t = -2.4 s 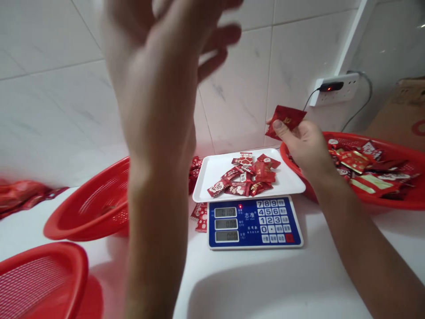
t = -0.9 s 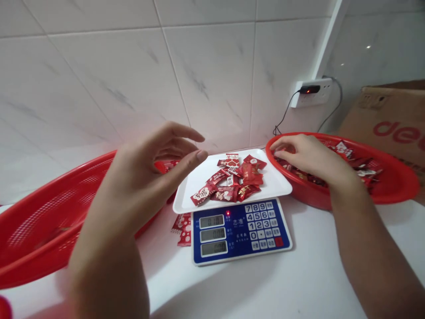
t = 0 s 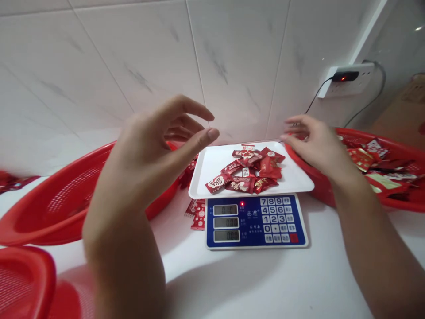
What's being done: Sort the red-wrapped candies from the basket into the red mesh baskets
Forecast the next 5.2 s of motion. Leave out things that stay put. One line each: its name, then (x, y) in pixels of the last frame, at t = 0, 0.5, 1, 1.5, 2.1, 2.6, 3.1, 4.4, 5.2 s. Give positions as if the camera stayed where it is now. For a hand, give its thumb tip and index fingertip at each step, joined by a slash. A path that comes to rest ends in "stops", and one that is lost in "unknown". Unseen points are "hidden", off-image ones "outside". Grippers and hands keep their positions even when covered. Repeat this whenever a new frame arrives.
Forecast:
red candy packet with gold print: (270, 168) (270, 168) (270, 168) (272, 163) (281, 149) (291, 134) (268, 166) stops
red candy with white emblem: (216, 183) (216, 183) (216, 183) (216, 183) (216, 183) (216, 183) (216, 183) (215, 189) (244, 147)
left hand: (220, 137)/(217, 123) (228, 141)/(224, 129) (234, 144)/(230, 132) (234, 149)/(234, 141) (235, 150)/(234, 143) (237, 150)/(234, 143) (229, 159)/(227, 153) (225, 187)/(219, 173) (243, 159)/(232, 133)
right hand: (281, 138)/(282, 125) (293, 133)/(293, 118) (282, 147)/(280, 141) (263, 163)/(270, 158) unknown

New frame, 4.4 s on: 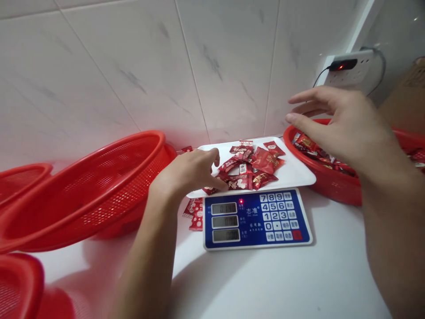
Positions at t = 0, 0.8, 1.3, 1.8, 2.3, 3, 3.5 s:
red candy with white emblem: (211, 187) (232, 132) (237, 147) hidden hidden hidden hidden
left hand: (222, 184)/(216, 170) (235, 149)/(221, 119) (240, 154)/(235, 140) (254, 153)/(244, 121) (262, 185)/(251, 133) (257, 196)/(246, 140) (262, 168)/(255, 145)
right hand: (287, 120)/(285, 105) (285, 116)/(287, 102) (233, 147)/(235, 145) (329, 114)/(332, 115) (244, 159)/(250, 139) (239, 190)/(237, 144) (244, 196)/(251, 131)

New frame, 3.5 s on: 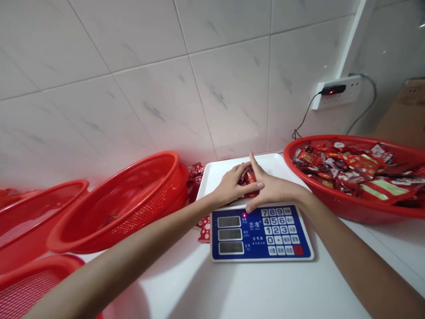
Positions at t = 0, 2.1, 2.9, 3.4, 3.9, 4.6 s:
pile of red-wrapped candies: (248, 181) (146, 187) (146, 187) hidden hidden hidden
red mesh basket: (120, 202) (120, 202) (109, 207) hidden hidden hidden
handful of mixed red candies: hidden hidden hidden hidden (295, 136) (241, 180)
left hand: (262, 184)/(256, 162) (156, 148)/(155, 152) unknown
right hand: (246, 210)/(252, 150) (241, 164)/(236, 165) (313, 176)/(296, 152) (311, 179)/(296, 167) (287, 153)/(288, 134) (268, 139)/(275, 122)

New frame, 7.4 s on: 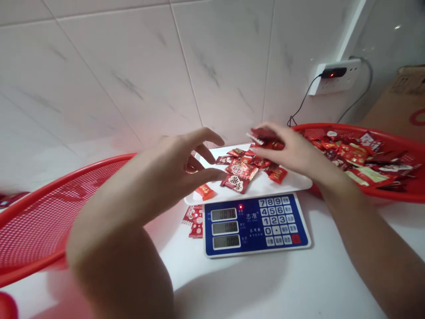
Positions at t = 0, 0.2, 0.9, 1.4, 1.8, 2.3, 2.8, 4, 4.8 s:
bunch of candies with long dark red packet: (266, 137) (254, 149) (263, 133) (292, 114) (289, 112) (278, 116) (290, 110) (282, 117) (304, 105)
small orange candy with gold lettering: hidden hidden hidden (254, 135) (232, 133) hidden hidden hidden hidden
small red candy: hidden hidden hidden hidden (264, 144) (250, 147) (229, 144) hidden hidden
red candy with yellow pattern: hidden hidden hidden hidden hidden hidden (276, 134) (237, 146) (212, 181)
left hand: (228, 169)/(225, 151) (218, 167)/(216, 150) (231, 144)/(228, 139) (261, 141)/(253, 155) (228, 144)/(222, 150) (247, 144)/(243, 155) (234, 142)/(225, 154) (231, 139)/(228, 145) (231, 125)/(232, 129)
right hand: (254, 151)/(251, 138) (245, 162)/(243, 153) (245, 145)/(245, 128) (253, 125)/(256, 105) (262, 115)/(264, 102) (246, 126)/(254, 109) (267, 113)/(272, 102) (253, 118)/(244, 126) (268, 104)/(258, 114)

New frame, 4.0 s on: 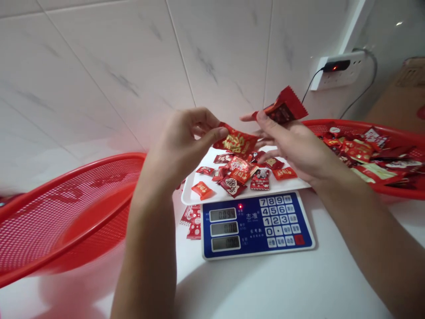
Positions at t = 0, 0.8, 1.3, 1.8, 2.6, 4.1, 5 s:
red mesh basket: (72, 214) (72, 214) (72, 214) (75, 219) (78, 224) stops
handful of mixed red candies: (240, 171) (240, 171) (240, 171) (240, 171) (245, 162) (232, 162) (107, 238)
bunch of candies with long dark red packet: (282, 108) (307, 93) hidden hidden hidden hidden hidden
red candy with yellow pattern: (235, 142) (210, 179) (210, 179) (210, 179) hidden hidden hidden
left hand: (228, 133)/(225, 140) (227, 117)/(228, 122) (245, 143)/(233, 136) unknown
right hand: (251, 110)/(242, 120) (267, 92)/(256, 106) (314, 146)/(308, 135) (248, 167)/(246, 138) (246, 186)/(235, 144) (235, 183)/(227, 158) (133, 243)/(121, 218)

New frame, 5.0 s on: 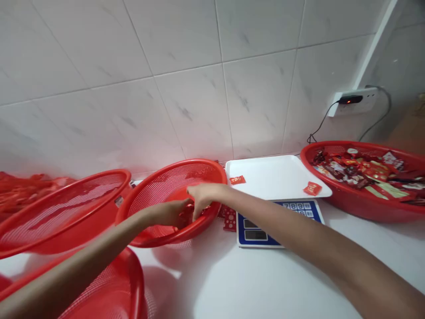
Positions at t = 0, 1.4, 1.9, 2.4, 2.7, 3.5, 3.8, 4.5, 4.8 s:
handful of mixed red candies: (187, 213) (197, 212) stops
handful of colorful red candy packets: hidden hidden hidden hidden (359, 130) (299, 147) (325, 139) (303, 152) (288, 160)
small orange candy with gold lettering: hidden hidden hidden hidden hidden hidden hidden (260, 154) (264, 191)
right hand: (198, 220)/(186, 204) (303, 162)/(297, 153) unknown

